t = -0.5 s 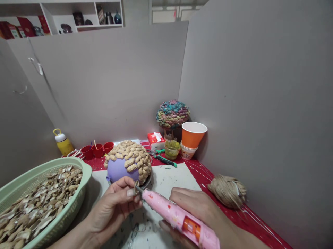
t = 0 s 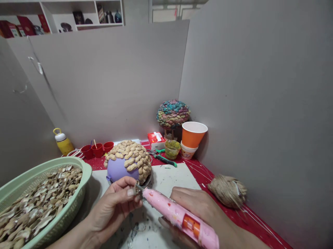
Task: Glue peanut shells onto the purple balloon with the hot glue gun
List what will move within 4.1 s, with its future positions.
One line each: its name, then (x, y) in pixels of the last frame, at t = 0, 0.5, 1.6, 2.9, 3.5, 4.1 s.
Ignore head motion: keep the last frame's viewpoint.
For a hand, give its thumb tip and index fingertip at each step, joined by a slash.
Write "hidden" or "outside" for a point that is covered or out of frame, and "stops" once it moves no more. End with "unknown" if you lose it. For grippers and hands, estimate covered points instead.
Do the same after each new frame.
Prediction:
peanut shell half: (138, 188) (137, 187) (135, 185) (134, 184) (134, 183) (132, 182)
left hand: (136, 192)/(135, 186) (137, 193)/(136, 187) (135, 190)/(133, 183) (135, 190)/(133, 182) (135, 189)/(131, 181) (133, 185)/(130, 178)
right hand: (165, 215)/(184, 224) (163, 213)/(184, 223) (167, 217)/(187, 226) (167, 220)/(185, 226) (169, 220)/(188, 226) (171, 217)/(188, 227)

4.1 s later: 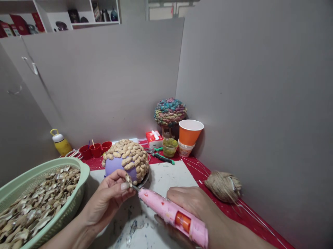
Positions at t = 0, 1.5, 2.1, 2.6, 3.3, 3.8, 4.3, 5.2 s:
pink hot glue gun: (172, 214) (152, 138) (152, 139) (152, 140) (149, 142) (141, 144) stops
peanut shell half: (129, 181) (126, 155) (125, 153) (126, 156) (128, 155) (121, 155) (122, 159) (123, 157)
left hand: (129, 184)/(127, 177) (126, 163)/(128, 162) (124, 159)/(127, 157) (124, 158)/(127, 159) (123, 158)/(129, 157) (119, 157)/(120, 157) (123, 156)/(120, 143) (126, 154)/(121, 144)
right hand: (167, 214)/(183, 223) (143, 142)/(139, 139) (143, 143)/(143, 148) (143, 144)/(144, 149) (138, 147)/(139, 151) (133, 153)/(139, 152) (131, 152)/(137, 152) (131, 152)/(135, 151)

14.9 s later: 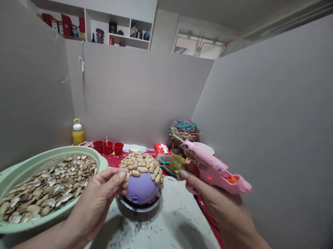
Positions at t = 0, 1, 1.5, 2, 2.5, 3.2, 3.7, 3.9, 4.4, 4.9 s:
pink hot glue gun: (213, 168) (177, 158) (174, 160) (174, 160) (174, 160) (174, 162) (174, 161) (174, 161) (178, 158) (179, 159)
peanut shell half: (125, 174) (131, 178) (129, 175) (129, 176) (131, 177) (127, 177) (130, 177) (130, 177) (119, 165) (121, 166)
left hand: (127, 175)/(127, 176) (131, 180)/(132, 179) (126, 176)/(130, 176) (124, 182)/(131, 177) (126, 183)/(132, 177) (124, 178)/(129, 179) (126, 180)/(130, 177) (125, 182)/(130, 179) (118, 169)/(117, 166) (122, 166)/(119, 164)
right hand: (180, 171)/(181, 166) (167, 164)/(166, 158) (165, 165)/(163, 157) (165, 165)/(163, 157) (166, 164)/(163, 154) (164, 166)/(164, 156) (165, 165)/(164, 158) (165, 165)/(164, 158) (167, 163)/(165, 153) (166, 163)/(165, 150)

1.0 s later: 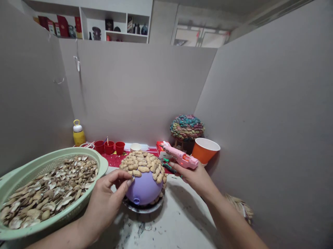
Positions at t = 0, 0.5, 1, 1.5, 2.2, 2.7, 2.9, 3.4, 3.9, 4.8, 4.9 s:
pink hot glue gun: (180, 156) (177, 158) (176, 159) (177, 158) (177, 160) (177, 159) (177, 159) (181, 156) (181, 157) (182, 178) (186, 178)
peanut shell half: (131, 179) (129, 176) (129, 177) (132, 178) (127, 179) (130, 178) (130, 178) (118, 166) (119, 168) (152, 173) (153, 173)
left hand: (131, 181)/(132, 180) (126, 177)/(130, 176) (124, 183)/(131, 178) (127, 184)/(132, 177) (124, 179)/(130, 180) (127, 182)/(130, 178) (126, 183)/(130, 180) (117, 170)/(116, 168) (120, 168)/(118, 165) (150, 175)/(146, 171) (151, 174)/(146, 170)
right hand: (170, 162)/(168, 156) (167, 164)/(165, 156) (167, 164)/(166, 156) (168, 163)/(165, 152) (166, 165)/(166, 154) (167, 164)/(166, 156) (167, 163)/(166, 157) (169, 162)/(167, 151) (168, 162)/(167, 148) (162, 191)/(155, 169) (166, 185)/(159, 170)

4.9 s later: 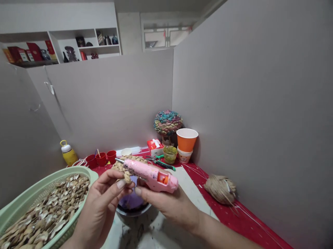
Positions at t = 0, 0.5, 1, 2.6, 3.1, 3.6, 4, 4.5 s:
pink hot glue gun: (151, 176) (146, 177) (183, 144) (174, 153) (183, 139) (167, 147) (172, 142) (156, 164)
peanut shell half: (127, 178) (126, 181) (93, 172) (112, 178) (121, 180) (129, 182) (134, 183) (135, 185)
left hand: (124, 180)/(122, 177) (123, 182)/(119, 177) (92, 176)/(88, 171) (109, 183)/(106, 179) unknown
right hand: (134, 187)/(130, 175) (129, 194)/(138, 197) (161, 151)/(163, 153) (155, 159)/(157, 167) (177, 145)/(180, 144) (167, 156)/(165, 154) (165, 148)/(158, 140) (146, 178)/(149, 179)

